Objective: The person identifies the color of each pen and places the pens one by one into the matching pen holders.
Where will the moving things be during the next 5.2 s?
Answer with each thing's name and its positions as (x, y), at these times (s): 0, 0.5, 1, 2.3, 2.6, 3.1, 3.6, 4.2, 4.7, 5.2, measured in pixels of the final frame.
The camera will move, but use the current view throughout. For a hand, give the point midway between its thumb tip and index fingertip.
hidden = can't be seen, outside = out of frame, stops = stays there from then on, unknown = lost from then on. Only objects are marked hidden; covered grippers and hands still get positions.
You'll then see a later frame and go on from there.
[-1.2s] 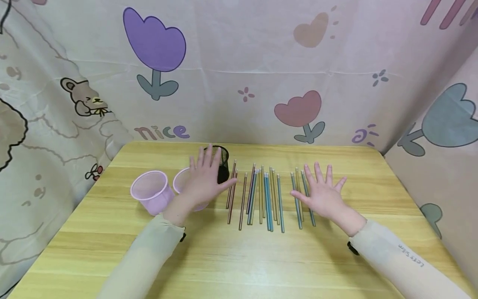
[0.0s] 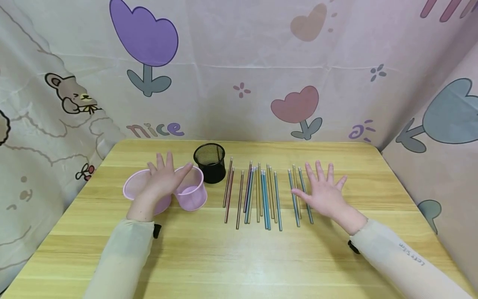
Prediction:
blue pencil: (306, 196) (306, 196) (306, 196) (306, 196) (306, 196) (311, 195) (309, 194) (307, 184) (298, 174) (289, 168)
lilac mesh pen holder: (190, 188) (190, 188) (190, 188) (199, 186) (200, 186) hidden hidden (199, 186) stops
left hand: (173, 156) (177, 157) (177, 171) (191, 177) (191, 178) unknown
right hand: (297, 176) (305, 174) (305, 180) (303, 185) (302, 190) (307, 189) (304, 189) (302, 178) (297, 169) (289, 164)

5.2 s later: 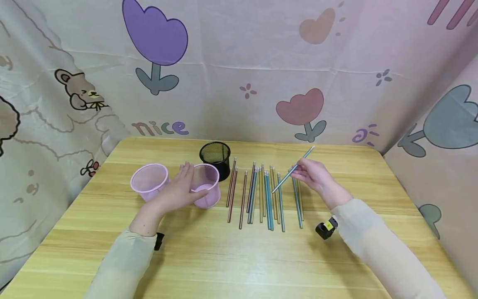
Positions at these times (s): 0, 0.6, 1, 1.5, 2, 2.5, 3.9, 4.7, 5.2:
blue pencil: (294, 169) (271, 151) (244, 147) (229, 154) (224, 161) (221, 165) (216, 173) stops
right hand: (293, 165) (272, 146) (243, 141) (226, 148) (220, 157) (215, 166) (284, 163) (299, 184) (301, 187)

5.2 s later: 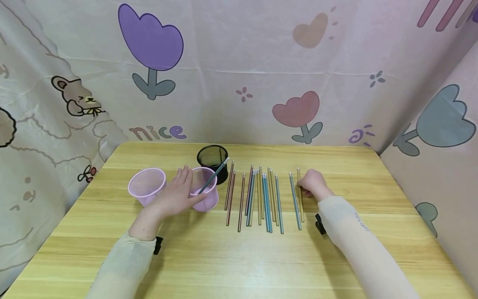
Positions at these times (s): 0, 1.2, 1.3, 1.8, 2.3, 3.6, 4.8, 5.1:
gold pencil: (301, 194) (300, 183) (300, 180) (299, 165) (300, 159) (242, 143) (225, 149) (225, 149)
right hand: (298, 188) (296, 175) (296, 173) (300, 159) (301, 152) (244, 136) (281, 153) (291, 169)

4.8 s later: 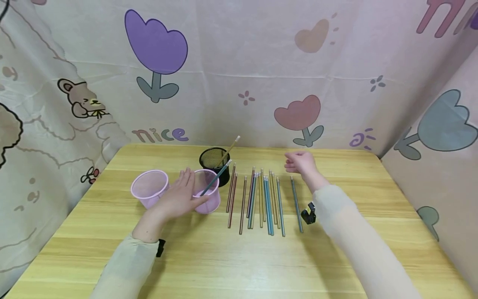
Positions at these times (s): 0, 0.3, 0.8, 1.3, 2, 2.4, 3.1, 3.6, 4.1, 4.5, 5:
blue pencil: (297, 204) (297, 204) (297, 204) (294, 204) (292, 190) (288, 178) (280, 167) (266, 159) (251, 157) (243, 162) (235, 168)
right hand: (283, 155) (292, 171) (293, 190) (287, 194) (289, 181) (289, 169) (283, 159) (270, 151) (255, 150) (246, 153) (233, 163)

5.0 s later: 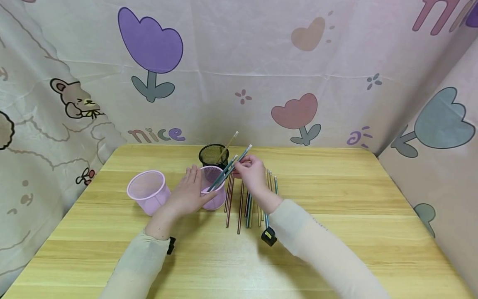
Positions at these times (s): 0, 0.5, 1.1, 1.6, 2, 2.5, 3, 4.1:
blue pencil: (232, 168) (223, 172) stops
blue pencil: (277, 188) (277, 188) (277, 188) (277, 188) (277, 188) (277, 188) (285, 205) (283, 197)
right hand: (231, 163) (229, 171) (246, 172) (266, 179) (274, 186) (275, 194) (276, 195) (279, 185)

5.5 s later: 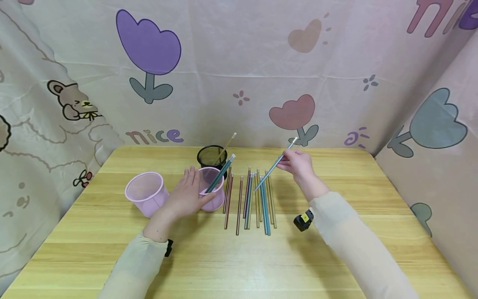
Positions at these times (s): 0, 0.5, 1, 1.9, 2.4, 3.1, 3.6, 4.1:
blue pencil: (276, 164) (262, 154) (253, 152) (239, 160) (234, 165) (223, 173) stops
right hand: (280, 153) (267, 146) (256, 144) (242, 150) (232, 159) (233, 159) (251, 158) (266, 165)

